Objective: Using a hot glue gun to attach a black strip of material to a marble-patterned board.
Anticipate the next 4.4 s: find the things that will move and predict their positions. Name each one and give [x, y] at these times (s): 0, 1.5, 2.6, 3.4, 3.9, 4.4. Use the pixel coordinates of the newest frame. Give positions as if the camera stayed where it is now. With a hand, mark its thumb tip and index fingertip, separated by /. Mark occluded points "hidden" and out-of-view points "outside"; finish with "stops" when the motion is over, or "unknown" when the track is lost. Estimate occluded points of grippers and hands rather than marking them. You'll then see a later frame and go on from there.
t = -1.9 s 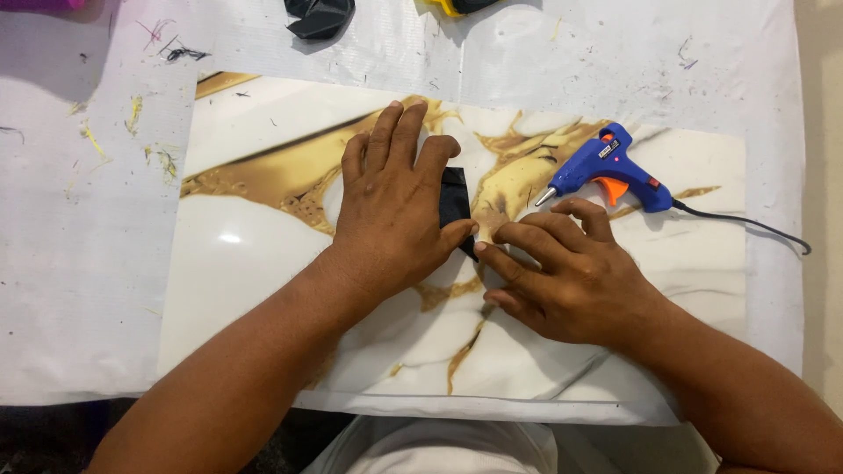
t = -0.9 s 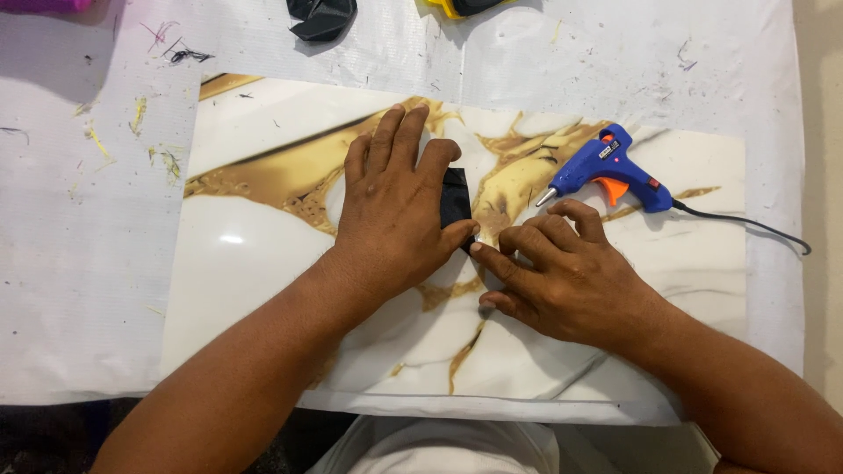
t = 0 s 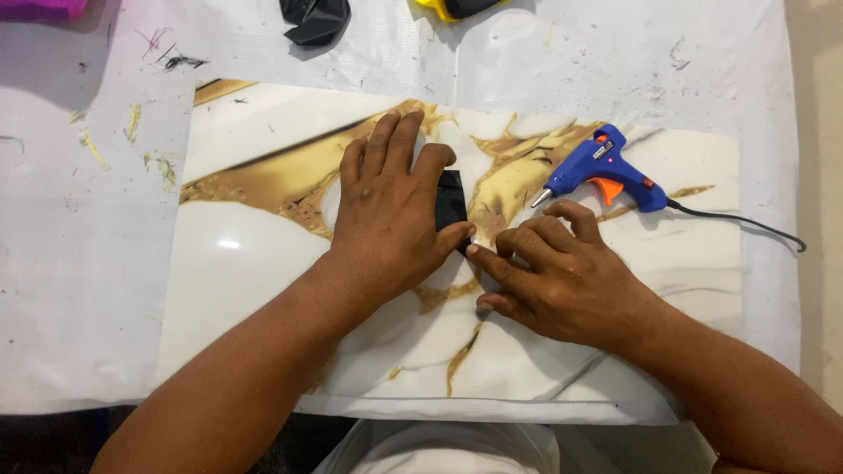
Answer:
left hand: [466, 229]/[447, 167] [467, 229]/[446, 159] [458, 242]/[455, 237] [453, 233]/[447, 232] [434, 238]/[436, 252] [445, 257]/[440, 263]
right hand: [473, 298]/[472, 248] [480, 294]/[486, 242] [490, 276]/[503, 226] [472, 281]/[476, 229] [466, 275]/[474, 225] [461, 278]/[476, 225]

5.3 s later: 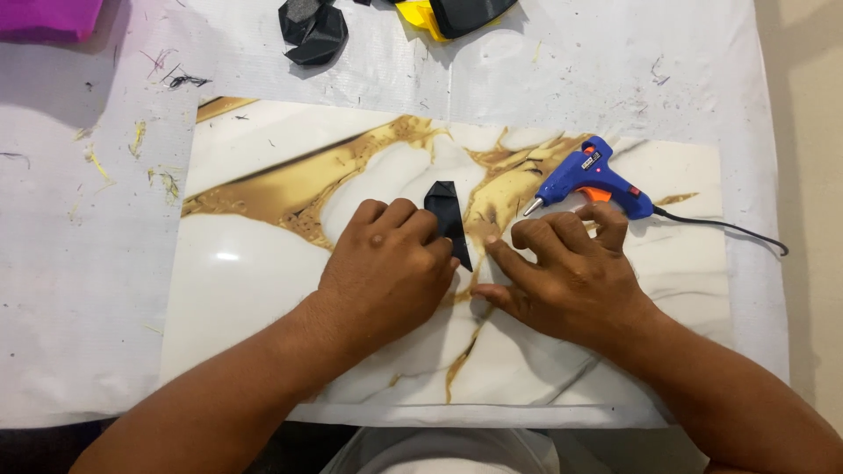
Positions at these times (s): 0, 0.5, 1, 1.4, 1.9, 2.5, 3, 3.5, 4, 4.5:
blue hot glue gun: [590, 172] [590, 172] [591, 170] [597, 213] [555, 244] [545, 252] [545, 255] [544, 255] [543, 251] [543, 247]
left hand: [448, 254]/[428, 264] [442, 256]/[444, 258] [459, 274]/[447, 253] [440, 253]/[441, 252] [434, 260]/[427, 264] [433, 260]/[428, 265] [436, 264]/[431, 262] [436, 265]/[431, 263] [434, 261]/[431, 263] [438, 267]/[429, 263]
right hand: [471, 284]/[497, 245] [623, 166]/[639, 165] [588, 195]/[612, 176] [575, 244]/[563, 218] [539, 269]/[553, 249] [532, 276]/[556, 259] [533, 279]/[556, 261] [530, 278]/[560, 261] [531, 272]/[562, 259] [530, 268]/[558, 255]

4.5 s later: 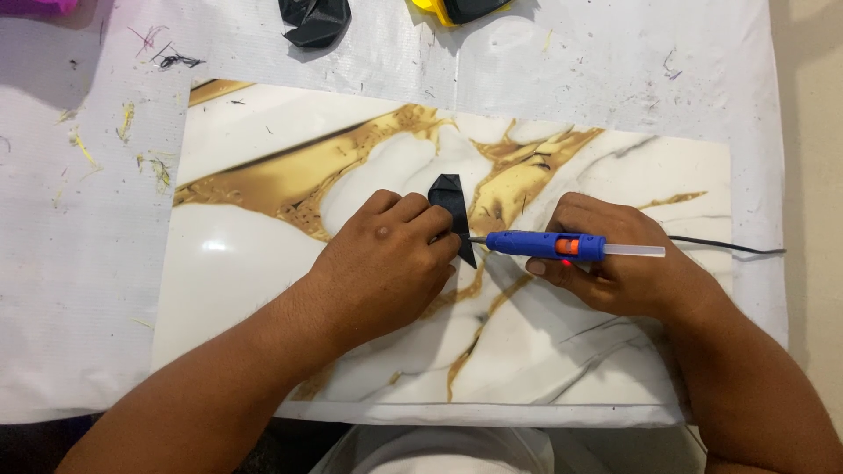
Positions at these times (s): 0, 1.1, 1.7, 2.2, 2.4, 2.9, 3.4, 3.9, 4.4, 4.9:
blue hot glue gun: [551, 245] [546, 243] [547, 244] [547, 244] [547, 244] [547, 244] [549, 248] [552, 254] [553, 257] [569, 249]
right hand: [535, 266]/[564, 253] [532, 264]/[562, 250] [533, 264]/[563, 251] [532, 265]/[563, 251] [532, 266]/[562, 252] [531, 265]/[563, 250] [533, 267]/[566, 255] [537, 277]/[571, 262] [538, 280]/[568, 264] [549, 283]/[569, 264]

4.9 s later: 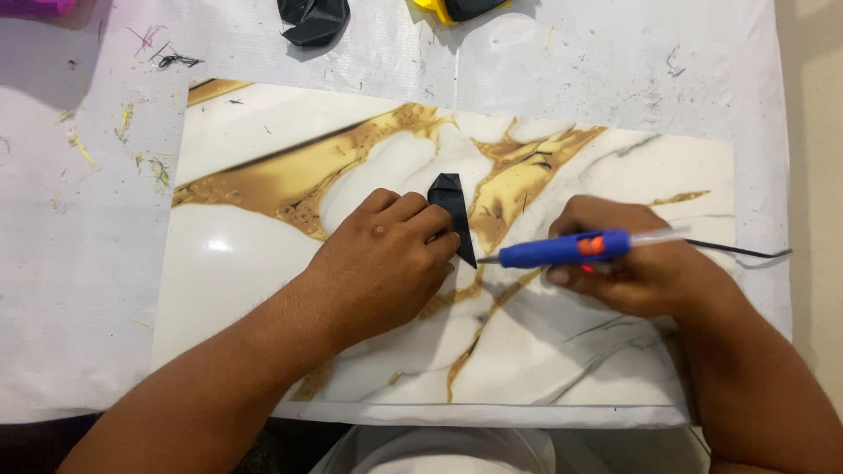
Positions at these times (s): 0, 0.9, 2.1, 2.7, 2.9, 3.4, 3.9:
blue hot glue gun: [570, 249] [601, 166] stops
folded black strip: [452, 213] [455, 216] [489, 227] [483, 235] [480, 233] [471, 235] [471, 235]
left hand: [436, 258]/[431, 261] [415, 246]/[426, 259] [481, 234]/[484, 188] [470, 248]/[483, 220] [461, 272]/[490, 275] [453, 282]/[469, 284] [467, 293]/[487, 275]
right hand: [551, 283]/[570, 264] [605, 142]/[632, 160] [507, 278]/[543, 272] [506, 282]/[512, 280] [507, 286]/[503, 276] [505, 278]/[504, 266] [502, 273]/[497, 259]

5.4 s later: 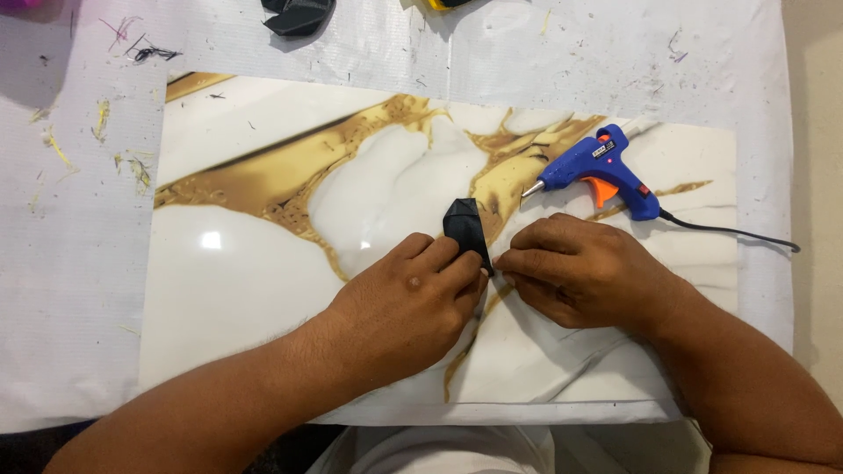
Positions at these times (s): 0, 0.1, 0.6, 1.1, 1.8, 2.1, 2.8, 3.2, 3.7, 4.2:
left hand: [462, 288]/[467, 286] [464, 288]/[466, 287] [471, 286]/[466, 288] [466, 289]/[465, 286] [462, 292]/[459, 291] [476, 314]/[457, 298] [478, 313]/[462, 291] [475, 320]/[462, 288] [475, 313]/[460, 290] [472, 307]/[462, 289]
right hand: [512, 272]/[501, 262] [511, 281]/[501, 273] [510, 288]/[492, 276] [508, 289]/[498, 280] [506, 293]/[495, 276] [501, 294]/[496, 278] [508, 281]/[491, 269] [503, 278]/[493, 262] [496, 275]/[500, 269] [494, 282]/[493, 263]

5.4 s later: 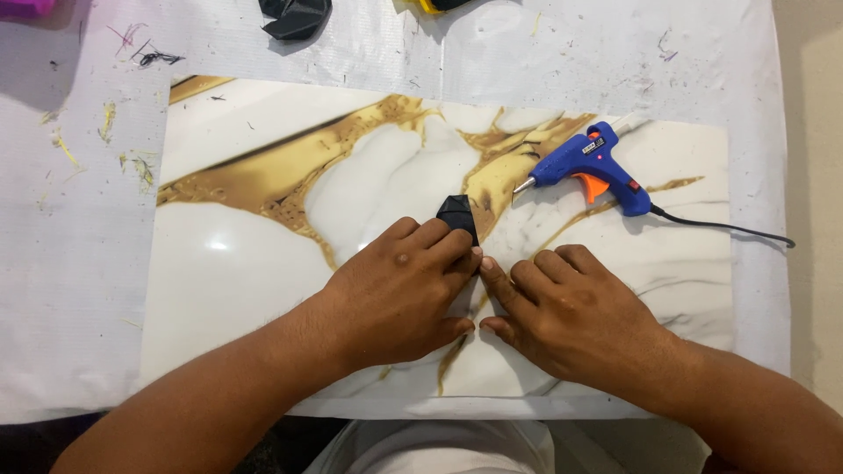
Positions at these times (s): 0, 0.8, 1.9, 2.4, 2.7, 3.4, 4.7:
folded black strip: [457, 222] [458, 221] [457, 219] [458, 220] [457, 218] [458, 218] [469, 246]
left hand: [471, 327]/[470, 261] [493, 359]/[458, 268] [490, 355]/[461, 277] [492, 353]/[467, 275] [491, 350]/[470, 273] [501, 346]/[467, 273] [463, 262]/[496, 199]
right hand: [484, 322]/[482, 259] [488, 353]/[489, 258] [491, 315]/[494, 267] [487, 321]/[498, 271] [487, 325]/[497, 271] [490, 320]/[497, 269] [512, 286]/[513, 253]

